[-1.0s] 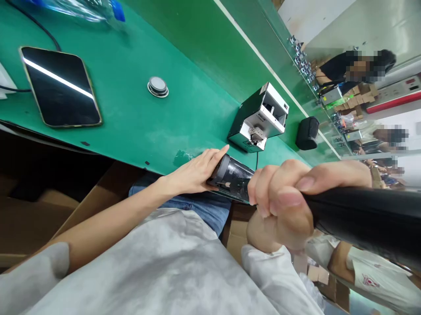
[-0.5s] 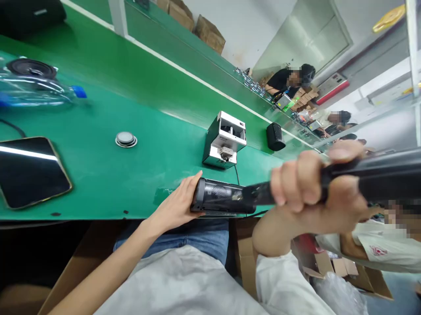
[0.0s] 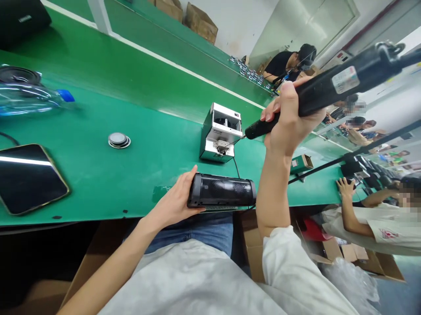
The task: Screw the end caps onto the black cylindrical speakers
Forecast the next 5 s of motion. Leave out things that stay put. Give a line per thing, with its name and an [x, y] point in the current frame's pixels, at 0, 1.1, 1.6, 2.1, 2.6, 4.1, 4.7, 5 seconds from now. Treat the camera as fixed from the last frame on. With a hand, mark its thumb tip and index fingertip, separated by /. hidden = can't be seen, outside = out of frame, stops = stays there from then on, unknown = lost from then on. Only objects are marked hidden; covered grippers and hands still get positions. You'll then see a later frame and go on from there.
black electric screwdriver: [319, 92] hidden [294, 201] [315, 101] [304, 93] [295, 192] [263, 180] [375, 123]
black cylindrical speaker: [222, 192] [223, 190] [223, 189] [223, 190] [223, 192] [213, 193] [209, 193] [223, 192]
left hand: [202, 206]/[197, 165] [207, 210]/[196, 164] [206, 208]/[196, 164] [202, 206]/[196, 165] [202, 205]/[198, 165] [202, 203]/[194, 166] [200, 196]/[193, 163] [201, 203]/[197, 165]

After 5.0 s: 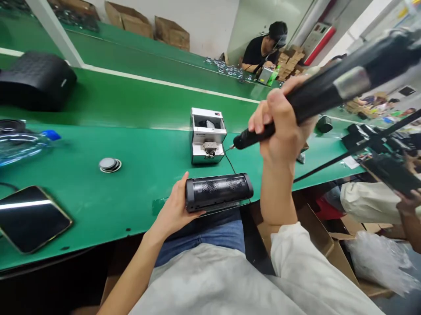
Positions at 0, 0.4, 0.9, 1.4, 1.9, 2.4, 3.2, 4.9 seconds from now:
black electric screwdriver: [316, 94] [250, 84] [302, 144] [327, 198] [285, 177] [305, 162] [247, 83] [343, 173]
black cylindrical speaker: [219, 192] [218, 192] [218, 190] [217, 191] [218, 192] [220, 191] [219, 192] [211, 195]
right hand: [272, 87]/[278, 98] [223, 76]/[228, 93] [245, 200]/[267, 143] [265, 253]/[291, 167] [252, 180]/[270, 181] [285, 172]/[290, 165] [222, 75]/[227, 95] [299, 168]/[308, 168]

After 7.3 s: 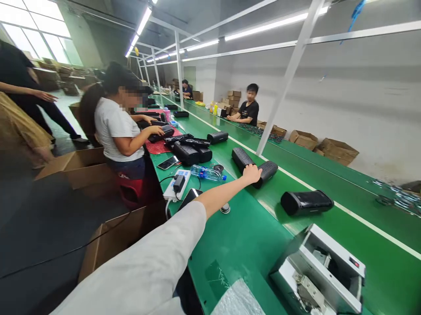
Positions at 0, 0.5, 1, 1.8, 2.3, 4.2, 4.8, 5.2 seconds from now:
black cylindrical speaker: [265, 173] [260, 184] [249, 209] outside outside outside outside outside

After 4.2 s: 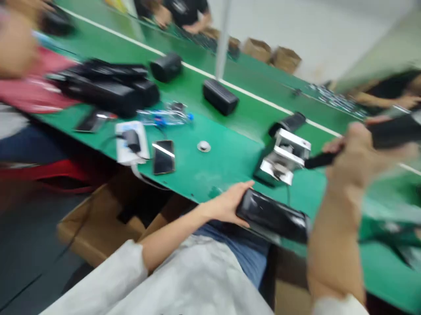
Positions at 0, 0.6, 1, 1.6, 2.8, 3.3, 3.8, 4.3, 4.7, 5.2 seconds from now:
black electric screwdriver: hidden [386, 136] [378, 168] [337, 142] outside [386, 132] [408, 162] [412, 170] [359, 175] [353, 176]
left hand: [250, 234]/[255, 185] [247, 225]/[251, 179] [247, 227]/[252, 181] [248, 232]/[254, 186] [246, 221]/[253, 185] [246, 222]/[254, 185] [246, 223]/[254, 186] [246, 223]/[254, 187] [246, 226]/[254, 189] [246, 228]/[254, 189]

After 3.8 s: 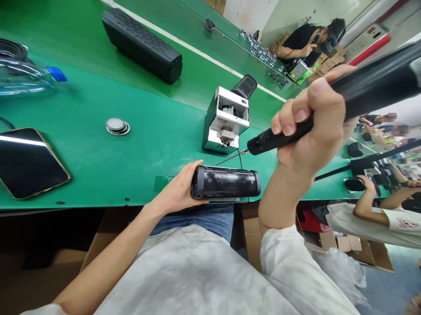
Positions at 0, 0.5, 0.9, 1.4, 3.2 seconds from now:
black electric screwdriver: [335, 103] [341, 112] [296, 127] [290, 129] [321, 115]
right hand: [311, 78]/[319, 85] [301, 95]/[318, 99] [251, 127]/[265, 127] [251, 131]/[266, 128] [314, 96]/[331, 90]

